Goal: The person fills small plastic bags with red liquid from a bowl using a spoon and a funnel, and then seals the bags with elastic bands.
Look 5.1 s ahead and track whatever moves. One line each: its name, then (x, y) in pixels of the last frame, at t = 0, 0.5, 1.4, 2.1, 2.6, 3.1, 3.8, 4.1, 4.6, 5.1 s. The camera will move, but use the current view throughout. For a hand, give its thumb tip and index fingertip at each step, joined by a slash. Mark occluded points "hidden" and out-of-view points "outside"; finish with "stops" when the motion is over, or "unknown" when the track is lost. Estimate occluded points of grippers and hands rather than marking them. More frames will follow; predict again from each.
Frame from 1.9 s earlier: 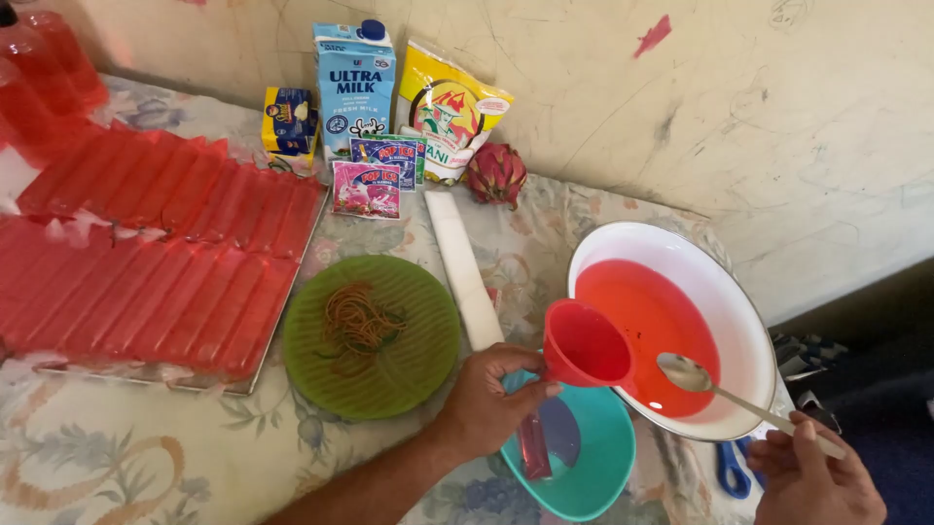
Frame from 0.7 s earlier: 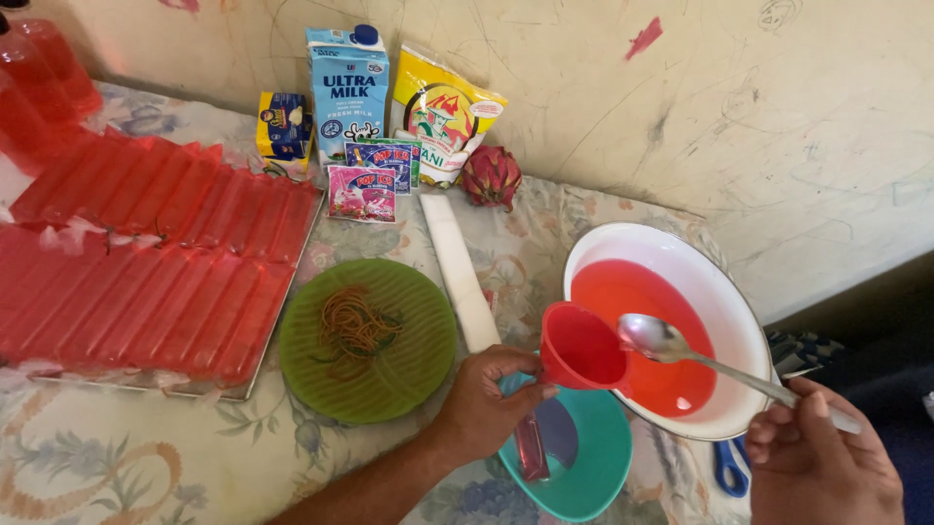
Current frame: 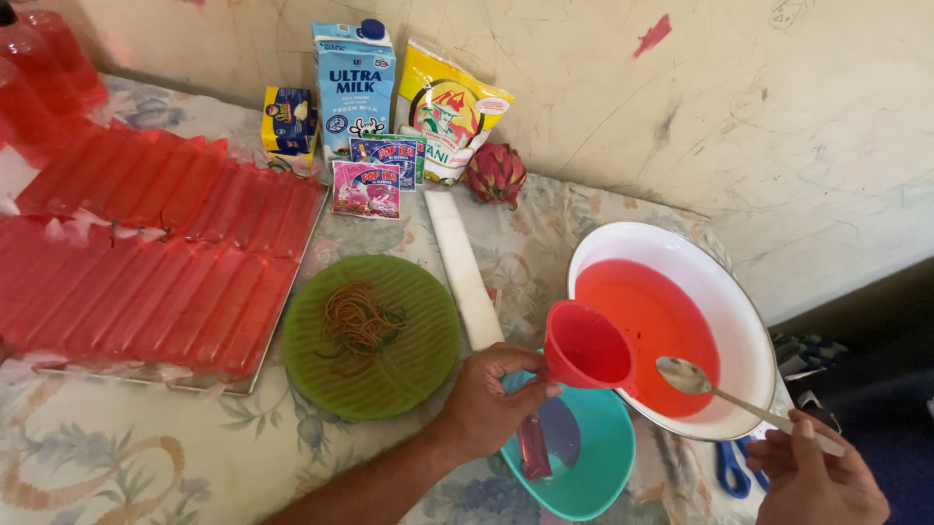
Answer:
red plastic funnel: (587, 347) (587, 348) (586, 347) (619, 361) (633, 362) (621, 343) (616, 340) (625, 341) (622, 332) (621, 333)
metal spoon: (737, 401) (725, 410) (726, 367) (765, 396) (754, 403) (739, 405) (733, 392) (785, 356) (783, 348) (750, 378)
narrow clear plastic bag: (531, 439) (532, 438) (533, 439) (555, 445) hidden hidden hidden hidden hidden hidden
left hand: (559, 386)/(559, 371) (561, 383)/(563, 369) (559, 384)/(560, 368) (588, 401)/(588, 390) (608, 410)/(615, 388) (598, 388)/(604, 370) (596, 386)/(603, 366) (603, 385)/(606, 370) (597, 379)/(602, 365) (596, 376)/(605, 355)
right hand: (803, 412)/(794, 412) (788, 426)/(781, 425) (824, 403)/(810, 388) (848, 423)/(831, 416) (823, 420)/(811, 415) (799, 412)/(785, 409) (799, 414)/(787, 406) (885, 375)/(865, 369) (910, 393)/(889, 368) (812, 386)/(802, 381)

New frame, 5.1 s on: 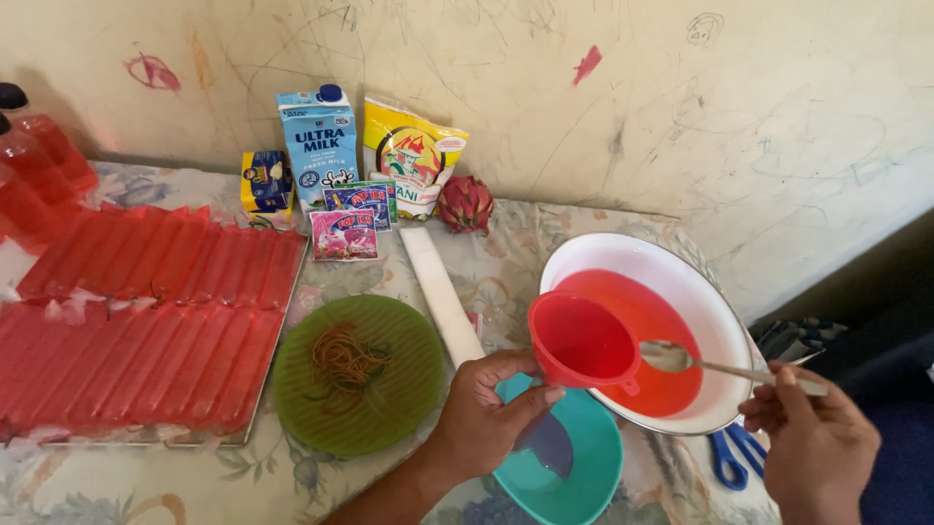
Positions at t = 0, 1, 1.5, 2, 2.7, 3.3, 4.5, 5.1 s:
red plastic funnel: (581, 341) (580, 341) (582, 340) (579, 338) (574, 333) (578, 335) (577, 339) (596, 361)
metal spoon: (725, 369) (735, 368) (711, 336) (759, 342) (713, 385) (745, 343) (597, 456) (587, 445)
right hand: (783, 369)/(774, 366) (804, 378)/(787, 373) (808, 337)/(784, 330) (891, 376)/(865, 357) (763, 381)/(753, 380) (837, 349)/(815, 347) (632, 467)/(631, 468) (662, 433)/(684, 402)

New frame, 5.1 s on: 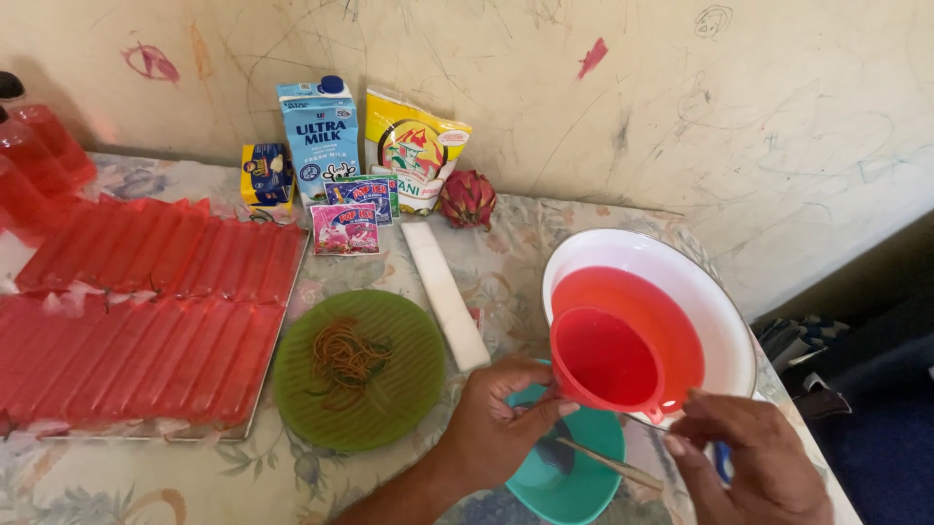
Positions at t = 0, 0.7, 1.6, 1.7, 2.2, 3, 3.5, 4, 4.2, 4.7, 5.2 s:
red plastic funnel: (603, 363) (684, 378) (547, 467) stops
narrow clear plastic bag: (546, 433) (544, 417) (545, 418) (546, 421) (550, 417) (548, 420) (523, 427) (529, 427) (547, 404) (572, 414) (589, 448)
left hand: (575, 400)/(580, 376) (563, 390)/(566, 384) (562, 389)/(565, 388) (567, 395)/(569, 394) (567, 396)/(568, 387) (559, 389)/(567, 395) (563, 411)/(575, 399) (584, 409)/(573, 405) (599, 374)/(592, 373) (621, 371)/(618, 369) (636, 409)/(629, 399)
right hand: (666, 434)/(689, 404) (723, 438)/(744, 420) (595, 480)/(601, 488) (613, 442)/(621, 434) (577, 398)/(576, 401) (566, 402)/(557, 397) (569, 398)/(560, 403) (583, 386)/(578, 396) (598, 396)/(605, 352) (572, 419)/(589, 403) (598, 464)/(571, 432)

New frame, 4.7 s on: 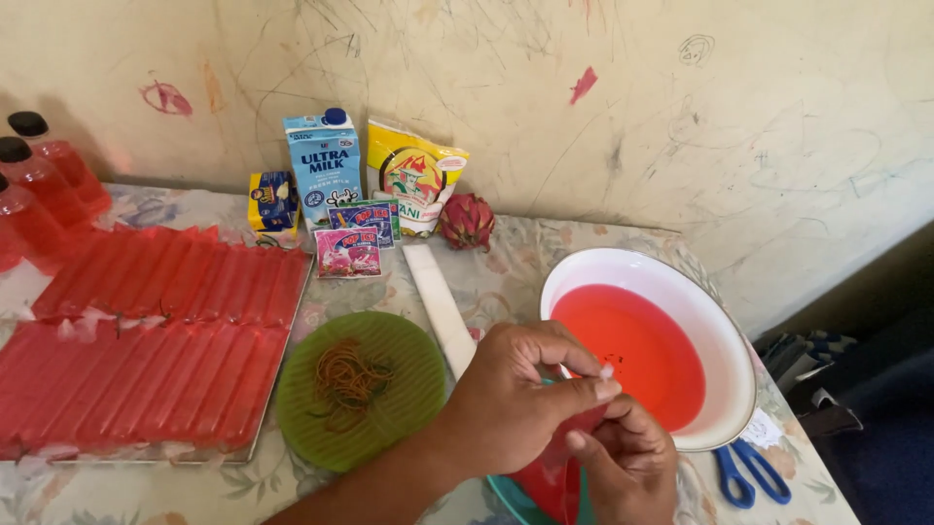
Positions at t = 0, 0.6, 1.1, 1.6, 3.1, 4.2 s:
narrow clear plastic bag: (569, 430) (585, 463) (590, 470) (591, 479) (593, 482) (564, 486)
left hand: (615, 386)/(612, 384) (628, 423)/(621, 413) (626, 423)/(611, 423) (619, 429)/(606, 433) (602, 439)/(589, 443) (568, 429)/(563, 439)
right hand: (572, 435)/(588, 419) (596, 480)/(569, 449) (612, 479)/(584, 436) (601, 470)/(578, 429) (600, 504)/(593, 463) (585, 480)/(537, 486)

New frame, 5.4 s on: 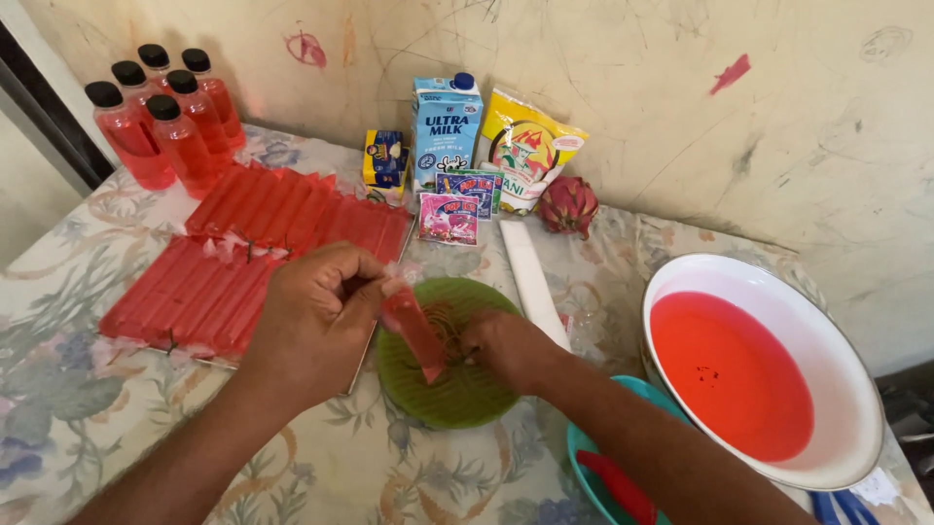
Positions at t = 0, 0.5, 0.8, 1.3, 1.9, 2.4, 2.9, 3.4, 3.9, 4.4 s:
narrow clear plastic bag: (414, 331) (429, 339) (472, 346) (631, 425) (623, 441) (597, 450) (594, 449) (590, 443) (595, 450) (670, 493)
thin rubber band: hidden (484, 338) (544, 347) (681, 451) (632, 449) (590, 428) hidden hidden hidden (652, 422)
left hand: (400, 281)/(397, 302) (416, 290)/(413, 307) (461, 303)/(460, 322) (622, 368)/(613, 389) (628, 398)/(620, 412) (572, 396)/(564, 404) (573, 399)/(562, 409) (570, 395)/(558, 410) (571, 404)/(559, 418) (653, 434)/(633, 436)
right hand: (473, 361)/(477, 364) (494, 333)/(490, 339) (542, 340)/(546, 352) (707, 457)/(707, 461) (658, 448)/(649, 447) (602, 427)/(593, 432) (583, 423)/(578, 420) (578, 422)/(576, 414) (592, 417)/(582, 418) (650, 400)/(648, 405)

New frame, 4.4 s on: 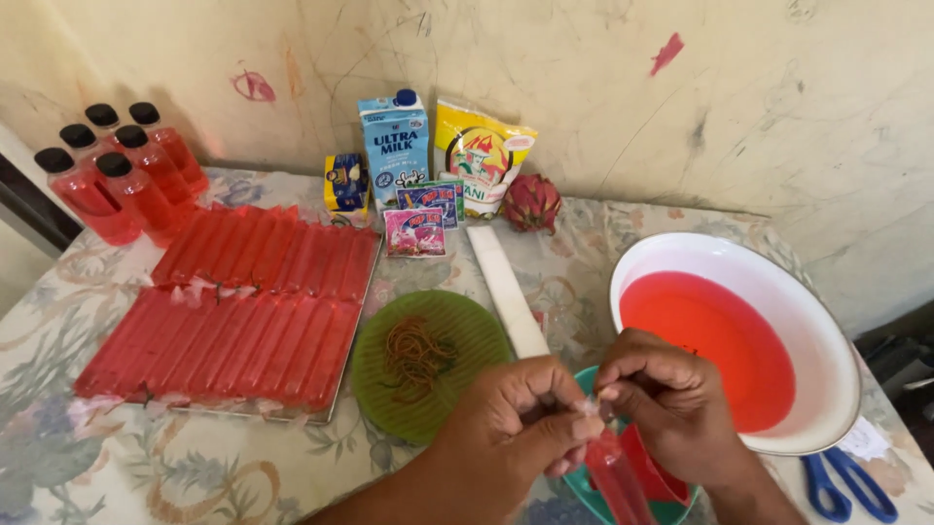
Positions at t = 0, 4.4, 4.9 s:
narrow clear plastic bag: (616, 475) (591, 452) (603, 505)
thin rubber band: (604, 407) hidden (610, 449)
left hand: (596, 419)/(578, 424) (567, 385)/(558, 399) (589, 482)/(593, 484)
right hand: (601, 385)/(599, 391) (556, 482)/(556, 487) (623, 394)/(628, 414)

